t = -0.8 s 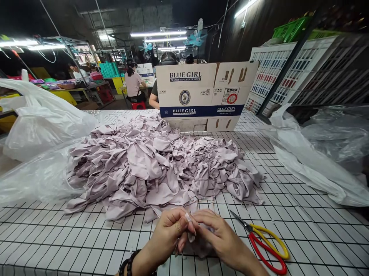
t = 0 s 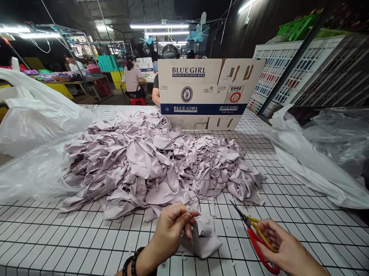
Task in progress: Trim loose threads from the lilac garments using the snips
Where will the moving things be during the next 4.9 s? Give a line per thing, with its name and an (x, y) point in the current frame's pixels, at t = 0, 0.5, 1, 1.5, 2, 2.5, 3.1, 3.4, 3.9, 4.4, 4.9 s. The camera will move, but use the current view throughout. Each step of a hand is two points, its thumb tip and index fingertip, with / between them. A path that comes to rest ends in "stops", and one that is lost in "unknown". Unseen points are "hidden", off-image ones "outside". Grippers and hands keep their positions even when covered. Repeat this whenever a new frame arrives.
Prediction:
red and yellow handled snips: (257, 234) (214, 232) (209, 230) (210, 232) (209, 235) (210, 233) (254, 231) (259, 235) stops
lilac garment: (202, 236) (195, 239) (195, 239) (196, 242) (195, 242) (196, 242) (195, 234) (190, 225) (186, 209) (179, 208) (175, 207)
left hand: (192, 211)/(198, 217) (190, 216)/(194, 231) (188, 218)/(194, 229) (189, 219)/(191, 231) (190, 219)/(191, 232) (191, 219)/(194, 231) (184, 207)/(189, 214) (173, 191)/(178, 195) (168, 216)/(165, 217) (184, 223)/(182, 233) (190, 230)/(199, 244)
right hand: (250, 241)/(254, 235) (208, 242)/(220, 227) (204, 237)/(216, 225) (204, 235)/(219, 229) (204, 233)/(221, 231) (208, 231)/(221, 230) (254, 227)/(267, 234) (215, 234)/(216, 224) (194, 188)/(193, 193) (196, 217)/(181, 200) (186, 229)/(176, 221)

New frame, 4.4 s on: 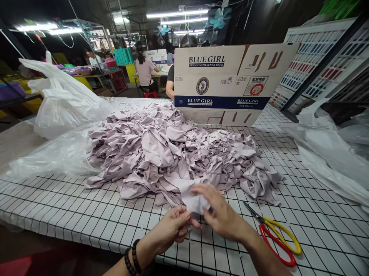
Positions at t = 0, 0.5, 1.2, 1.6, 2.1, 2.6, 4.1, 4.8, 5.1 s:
red and yellow handled snips: (271, 230) (271, 230) (267, 228) (272, 237) (232, 225) (224, 222) (228, 230) stops
left hand: (193, 210)/(191, 219) (200, 216)/(208, 230) (197, 202)/(197, 216) (202, 204)/(203, 214) (204, 207)/(203, 222) (204, 207)/(203, 220) (206, 213)/(205, 228) stops
right hand: (205, 206)/(192, 189) (196, 215)/(186, 206) (256, 218)/(252, 215) (275, 247)/(281, 244) (220, 231)/(232, 222) (214, 222)/(225, 218) (217, 226)/(233, 227) (214, 224)/(231, 226) (213, 225)/(232, 228)

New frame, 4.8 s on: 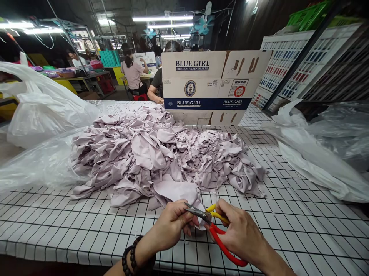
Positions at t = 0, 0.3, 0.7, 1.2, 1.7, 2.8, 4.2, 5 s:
red and yellow handled snips: (216, 225) (216, 225) (264, 226) (264, 234) stops
lilac garment: (181, 195) (182, 196) (187, 202) (189, 213) (194, 208) (187, 208) (191, 181) (146, 162)
left hand: (198, 212)/(197, 227) (198, 212)/(197, 228) (184, 213)/(188, 226) (178, 264)/(182, 266) (174, 207)/(182, 196) (166, 179)/(190, 185) (175, 184)/(187, 184) unknown
right hand: (207, 222)/(223, 222) (206, 223)/(224, 224) (267, 227)/(274, 229) (212, 215)/(208, 216) (219, 222)/(217, 219) (194, 224)/(189, 213) (197, 140)/(199, 145) (149, 160)/(155, 162)

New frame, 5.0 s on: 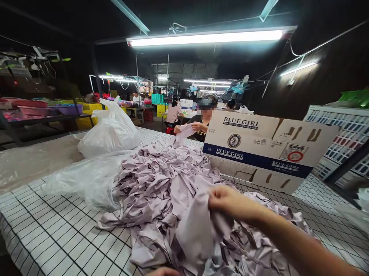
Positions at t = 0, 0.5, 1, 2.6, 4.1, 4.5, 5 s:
lilac garment: (199, 226) (165, 118) hidden hidden hidden hidden hidden
lilac garment: hidden hidden (197, 202) outside outside outside outside
right hand: (204, 225)/(210, 230) (170, 125)/(172, 126) (194, 190)/(194, 195) (294, 217)/(285, 214) outside outside outside

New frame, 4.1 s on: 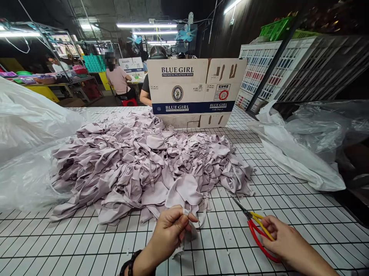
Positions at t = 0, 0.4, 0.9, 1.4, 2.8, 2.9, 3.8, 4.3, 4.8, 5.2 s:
red and yellow handled snips: (256, 224) (216, 231) (209, 231) (209, 236) (233, 216) (243, 213) (252, 221) stops
lilac garment: (186, 201) (184, 197) (184, 196) (184, 198) (183, 201) (183, 202) (173, 210) (179, 218) (182, 217) (184, 219)
left hand: (191, 214)/(197, 222) (191, 213)/(194, 229) (189, 215)/(191, 232) (188, 217)/(194, 232) (185, 216)/(187, 235) (178, 219)/(180, 238) (153, 224)/(151, 231) (200, 218)/(197, 227) (187, 204)/(193, 209) (181, 198)/(187, 211)
right hand: (257, 233)/(261, 229) (209, 238)/(221, 230) (206, 234)/(214, 227) (205, 236)/(220, 234) (224, 212)/(240, 220) (239, 212)/(251, 218) (197, 221)/(192, 221) (197, 206)/(194, 206) (187, 197)/(182, 198) (218, 199)/(214, 199)

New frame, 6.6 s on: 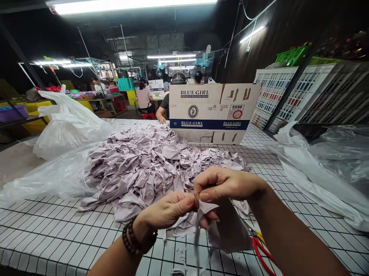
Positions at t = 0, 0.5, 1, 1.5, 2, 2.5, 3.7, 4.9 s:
red and yellow handled snips: (261, 245) (261, 245) (261, 245) (260, 239) (222, 209) (215, 209) (214, 214) (215, 216)
lilac garment: (222, 226) (205, 233) (205, 239) (207, 241) (202, 243) (200, 244) stops
left hand: (195, 197)/(210, 223) (201, 204)/(208, 214) (195, 211)/(199, 224) (200, 213)/(204, 227) (199, 215)/(198, 234) (197, 218)/(198, 235) (199, 220)/(204, 237) (199, 223)/(203, 242)
right hand: (198, 198)/(204, 207) (198, 225)/(191, 202) (230, 226)/(224, 222) (269, 257)/(271, 254) (218, 237)/(228, 233) (216, 235)/(225, 233) (217, 240)/(231, 241) (221, 239)/(233, 242)

